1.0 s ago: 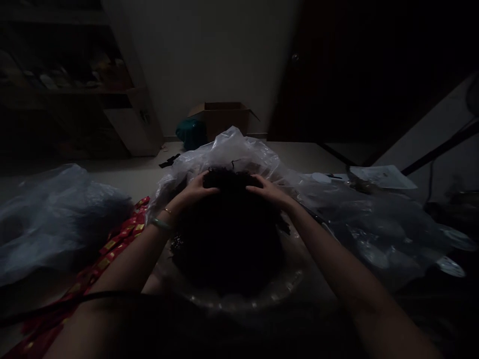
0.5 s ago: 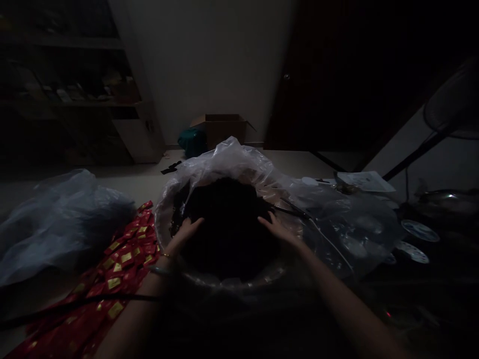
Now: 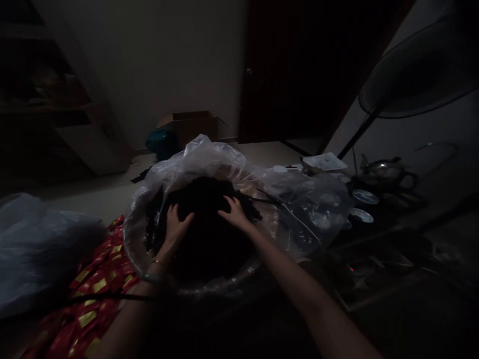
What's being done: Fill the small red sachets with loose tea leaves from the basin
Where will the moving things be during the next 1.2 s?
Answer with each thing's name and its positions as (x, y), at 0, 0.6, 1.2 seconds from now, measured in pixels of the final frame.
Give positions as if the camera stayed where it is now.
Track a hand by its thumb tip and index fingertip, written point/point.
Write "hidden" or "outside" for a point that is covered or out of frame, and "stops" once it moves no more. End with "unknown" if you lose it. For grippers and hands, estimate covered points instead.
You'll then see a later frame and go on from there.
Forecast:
left hand: (194, 214)/(182, 202) (209, 241)/(198, 213) (209, 247)/(200, 212)
right hand: (219, 211)/(225, 195) (215, 225)/(225, 208) (217, 231)/(223, 205)

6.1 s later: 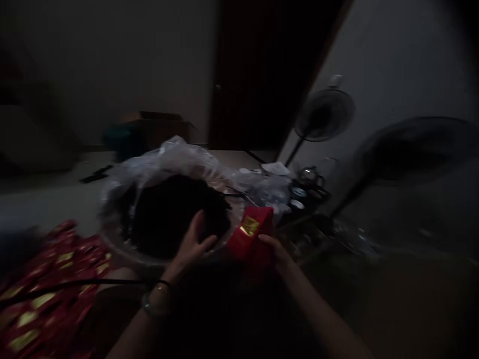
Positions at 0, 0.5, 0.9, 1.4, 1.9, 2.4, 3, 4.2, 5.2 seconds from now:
stack of red sachets: (251, 236) (199, 226) (202, 229) (188, 228) (188, 227) (160, 244) (156, 245) (138, 241) (133, 232)
red sachet with gold label: hidden hidden hidden hidden hidden hidden hidden (174, 199) (185, 214)
left hand: (209, 232)/(201, 211) (197, 238)/(202, 222) (201, 240)/(207, 226) (182, 238)/(189, 228) (186, 236)/(187, 223) (158, 241)/(165, 237) (145, 233)/(135, 221) (173, 193)/(174, 192) (185, 209)/(188, 204)
right hand: (260, 238)/(254, 229) (205, 228)/(215, 211) (217, 218)/(217, 222) (262, 197)/(265, 200) unknown

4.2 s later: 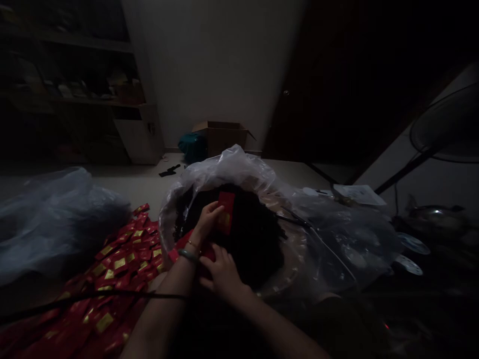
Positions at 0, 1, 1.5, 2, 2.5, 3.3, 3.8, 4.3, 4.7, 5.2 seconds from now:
stack of red sachets: (186, 249) (184, 238) stops
red sachet with gold label: (225, 212) (234, 233) (242, 222) (238, 225) (237, 227) (239, 230) (233, 227) (228, 225) (229, 220) (227, 221)
left hand: (225, 206)/(226, 204) (236, 228)/(238, 221) (233, 230)/(236, 221) (234, 231)/(236, 216) (232, 231)/(233, 217) (237, 236)/(239, 222) (229, 235)/(235, 220) (224, 231)/(228, 218) (222, 230)/(233, 216) (222, 229)/(229, 223)
right hand: (200, 280)/(197, 260) (241, 223)/(236, 213) (244, 225)/(244, 225) (239, 223)/(235, 225) (243, 223)/(235, 224) (240, 213)/(231, 228) unknown

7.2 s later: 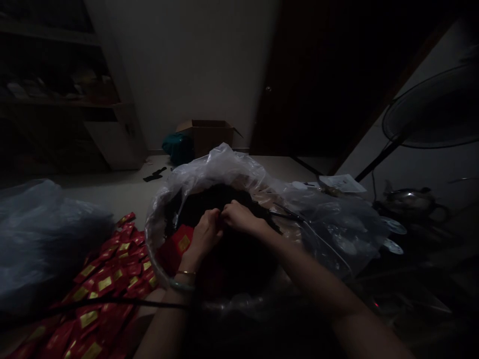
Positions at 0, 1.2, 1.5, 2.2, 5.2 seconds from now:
left hand: (217, 228)/(219, 212) (226, 226)/(213, 209) (226, 230)/(223, 219) (221, 218)/(221, 218) (237, 233)/(233, 229)
right hand: (224, 219)/(222, 225) (219, 212)/(218, 215) (221, 204)/(217, 211) (222, 219)/(224, 221) unknown

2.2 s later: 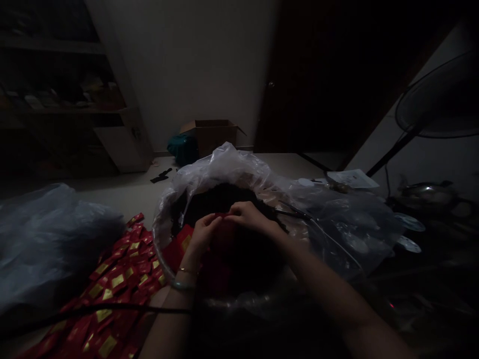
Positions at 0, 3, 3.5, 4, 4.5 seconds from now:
red sachet with gold label: (224, 231) (230, 232) (229, 239) stops
black handheld heat sealer: (295, 211) hidden (242, 224) stops
left hand: (224, 217)/(225, 217) (241, 232)/(238, 228) (244, 236)/(240, 229) stops

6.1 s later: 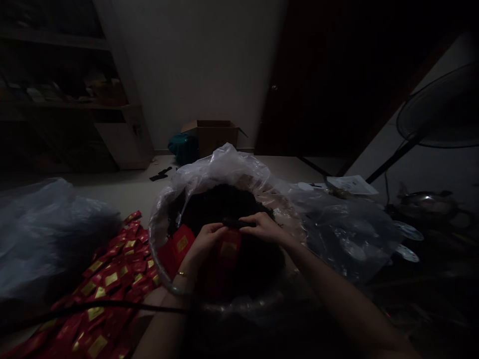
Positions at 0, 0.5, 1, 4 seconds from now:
black handheld heat sealer: (243, 223) (250, 217) (277, 218) (286, 233)
right hand: (241, 230)/(234, 224) (248, 224)/(244, 211) (269, 222)/(267, 215) (194, 252)/(194, 243)

